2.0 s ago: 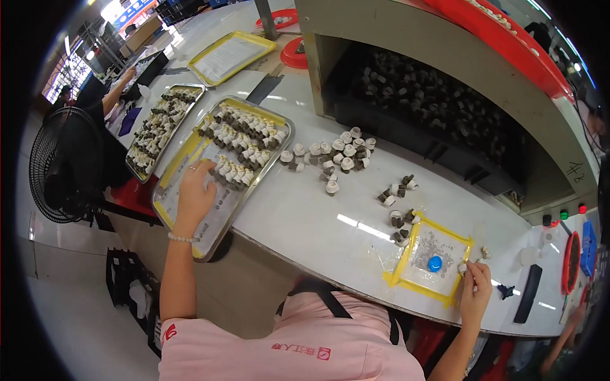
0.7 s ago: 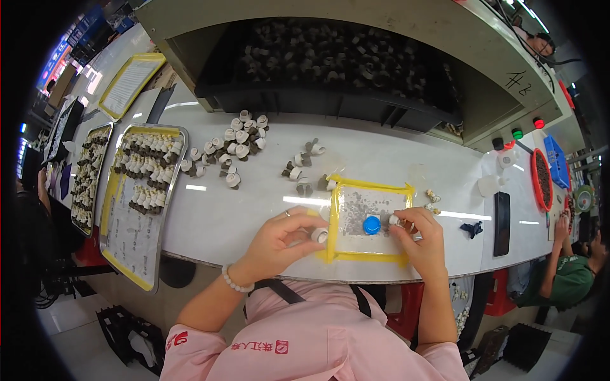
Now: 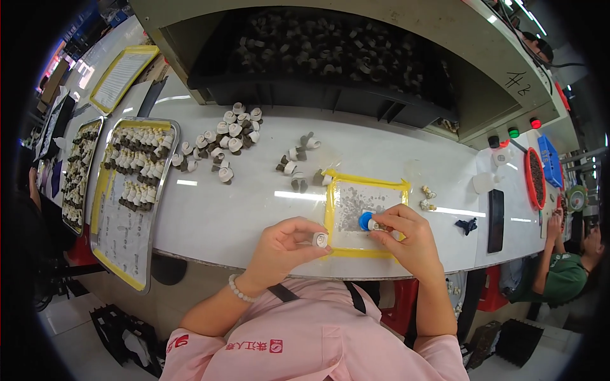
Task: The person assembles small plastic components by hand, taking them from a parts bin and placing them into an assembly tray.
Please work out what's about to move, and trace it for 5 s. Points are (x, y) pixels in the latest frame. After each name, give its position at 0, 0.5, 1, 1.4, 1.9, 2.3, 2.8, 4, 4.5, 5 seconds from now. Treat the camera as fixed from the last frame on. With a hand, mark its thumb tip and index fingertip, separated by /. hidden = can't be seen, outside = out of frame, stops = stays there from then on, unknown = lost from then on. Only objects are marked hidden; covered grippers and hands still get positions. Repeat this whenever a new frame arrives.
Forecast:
white and brown figurine lower half: (319, 240) (322, 240) (343, 246) (347, 248) (349, 252) (349, 247) (347, 242) (346, 249) stops
white and yellow figurine upper half: (376, 226) (373, 221) (380, 226) (365, 245) (359, 249) (360, 247) (363, 248) (362, 256) stops
left hand: (322, 252)/(325, 232) (319, 240)/(333, 231) (334, 248)/(341, 233) (335, 252)/(343, 236) (337, 255)/(344, 243) (338, 247)/(344, 239) (336, 246)/(345, 236) (340, 251)/(346, 244) stops
right hand: (376, 235)/(375, 219) (374, 228)/(373, 214) (378, 236)/(378, 218) (366, 256)/(364, 237) (358, 261)/(356, 243) (358, 259)/(356, 238) (356, 260)/(357, 233) (362, 262)/(356, 243) unknown

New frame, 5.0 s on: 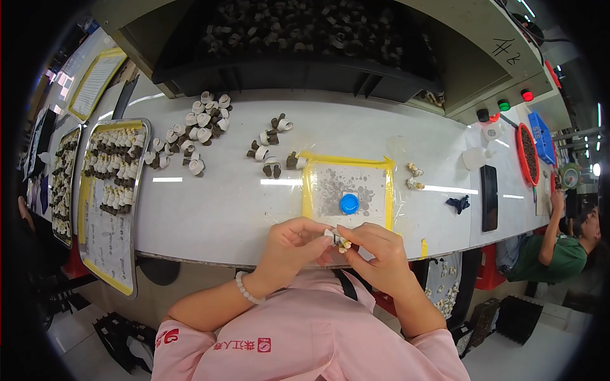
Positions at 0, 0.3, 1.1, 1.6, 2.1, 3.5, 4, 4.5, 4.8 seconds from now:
white and brown figurine lower half: (329, 236) (328, 235) (328, 235) (320, 235) (99, 217) (98, 200) stops
white and yellow figurine upper half: (342, 243) (342, 242) (340, 242) (334, 237) (97, 210) (100, 190) stops
white and brown figurine lower half: (272, 168) (272, 168) (272, 168) (272, 168) (272, 168) (281, 193) (295, 217) (303, 217) (304, 224)
white and yellow figurine upper half: (415, 184) (415, 184) (415, 184) (415, 184) (412, 184) (385, 197) (374, 208) (366, 207) (355, 205)
left hand: (323, 240)/(329, 232) (325, 239)/(331, 230) (325, 239)/(329, 230) (310, 234)/(314, 225) (107, 222)/(94, 213) (271, 190)/(280, 183) (280, 214)/(294, 205) (289, 221)/(297, 204) (291, 229)/(299, 211)
right hand: (348, 248)/(339, 228) (348, 249)/(338, 227) (347, 248)/(336, 227) (349, 241)/(343, 220) (417, 190)/(416, 179) (385, 207)/(386, 189) (378, 216)/(375, 201) (367, 214)/(369, 201) (359, 213)/(357, 201)

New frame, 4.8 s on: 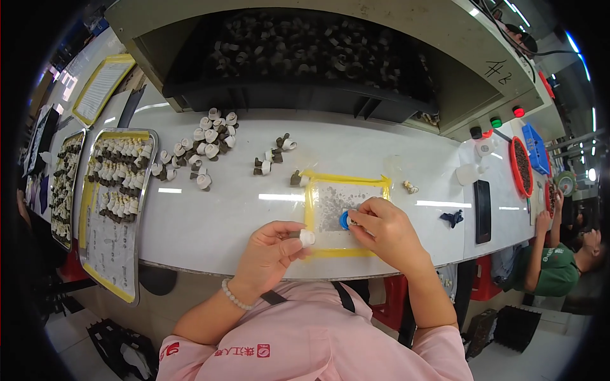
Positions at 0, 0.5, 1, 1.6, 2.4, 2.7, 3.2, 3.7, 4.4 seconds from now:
white and brown figurine lower half: (306, 238) (326, 243) (330, 247) stops
white and yellow figurine upper half: (354, 221) (355, 226) (342, 244) (340, 246) (341, 250) (341, 246) (343, 250) (344, 251) (345, 245)
left hand: (294, 243)/(301, 227) (311, 248)/(319, 231) (319, 253)/(324, 237) (320, 253)/(324, 240) (311, 243)/(321, 239) (319, 251)/(325, 240) (323, 251)/(328, 245) (323, 251)/(329, 247) (324, 250)/(324, 244)
right hand: (356, 228)/(355, 217) (356, 234)/(353, 218) (346, 253)/(342, 236) (341, 256)/(337, 240) (338, 258)/(334, 234) (338, 257)/(336, 231) (344, 261)/(334, 236) stops

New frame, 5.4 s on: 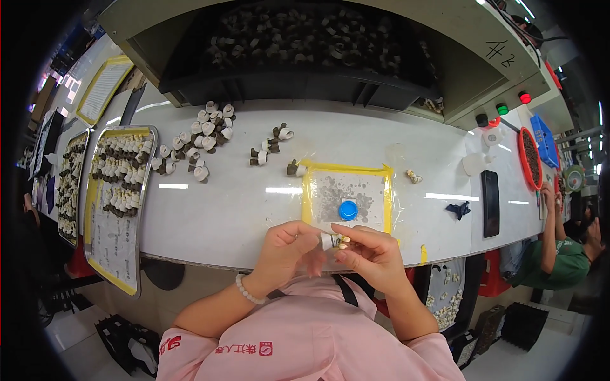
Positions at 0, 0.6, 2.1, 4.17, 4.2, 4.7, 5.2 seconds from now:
white and brown figurine lower half: (326, 241) (312, 255) hidden hidden hidden hidden hidden
white and yellow figurine upper half: (341, 241) (328, 263) hidden hidden hidden hidden hidden
white and brown figurine lower half: (258, 158) (258, 158) (258, 158) (287, 221) (286, 221) (303, 227) (325, 231)
white and yellow figurine upper half: (413, 176) (413, 176) (390, 205) (353, 210) (353, 209) (350, 209) (361, 214)
left hand: (311, 234)/(319, 236) (302, 243)/(314, 241) (244, 187)/(242, 159) (282, 222)/(295, 214) (281, 220)/(295, 215) (295, 225)/(307, 217) (317, 241)/(323, 223)
right hand: (337, 256)/(332, 226) (336, 263)/(323, 245) (390, 213)/(393, 198) (359, 219)/(358, 205) (358, 219)/(357, 205) (357, 219)/(355, 206) (362, 223)/(360, 208)

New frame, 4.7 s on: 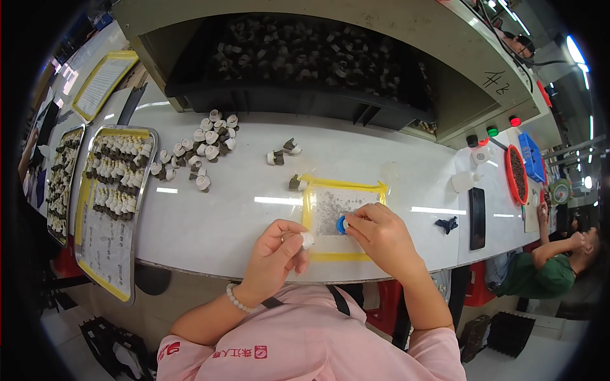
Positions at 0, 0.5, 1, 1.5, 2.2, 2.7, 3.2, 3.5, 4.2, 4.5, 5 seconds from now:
white and brown figurine lower half: (305, 240) (325, 244) (328, 249) (327, 249) (329, 246) (326, 256) (329, 261) (328, 263) (328, 258) stops
white and yellow figurine upper half: (347, 224) (358, 229) (341, 248) (335, 246) (343, 252) (338, 263) (339, 269) (338, 270) (338, 261) stops
left hand: (295, 238)/(307, 230) (316, 254)/(322, 236) (317, 255)/(324, 238) (317, 253)/(322, 240) (319, 252)/(325, 239) (317, 265)/(323, 250) (323, 271)/(324, 256) (320, 273)/(325, 255) (322, 259)/(328, 253) stops
right hand: (353, 233)/(351, 221) (358, 237)/(357, 223) (343, 256)/(340, 239) (337, 256)/(333, 239) (341, 260)/(336, 237) (340, 269)/(337, 250) (336, 274)/(335, 254) (338, 272)/(336, 250) stops

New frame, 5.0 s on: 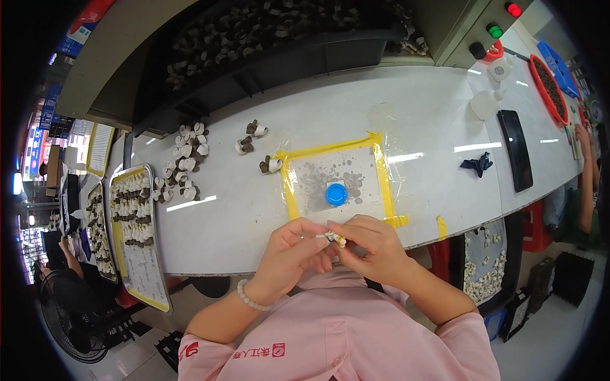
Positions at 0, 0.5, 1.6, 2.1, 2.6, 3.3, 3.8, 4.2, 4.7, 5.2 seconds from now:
left hand: (319, 239)/(325, 231) (318, 239)/(325, 233) (319, 239)/(327, 233) (319, 239)/(327, 234) (319, 239)/(326, 234) (320, 240)/(327, 236) (314, 237)/(323, 231) (315, 237)/(321, 233) (315, 237)/(319, 219) (315, 237)/(320, 221)

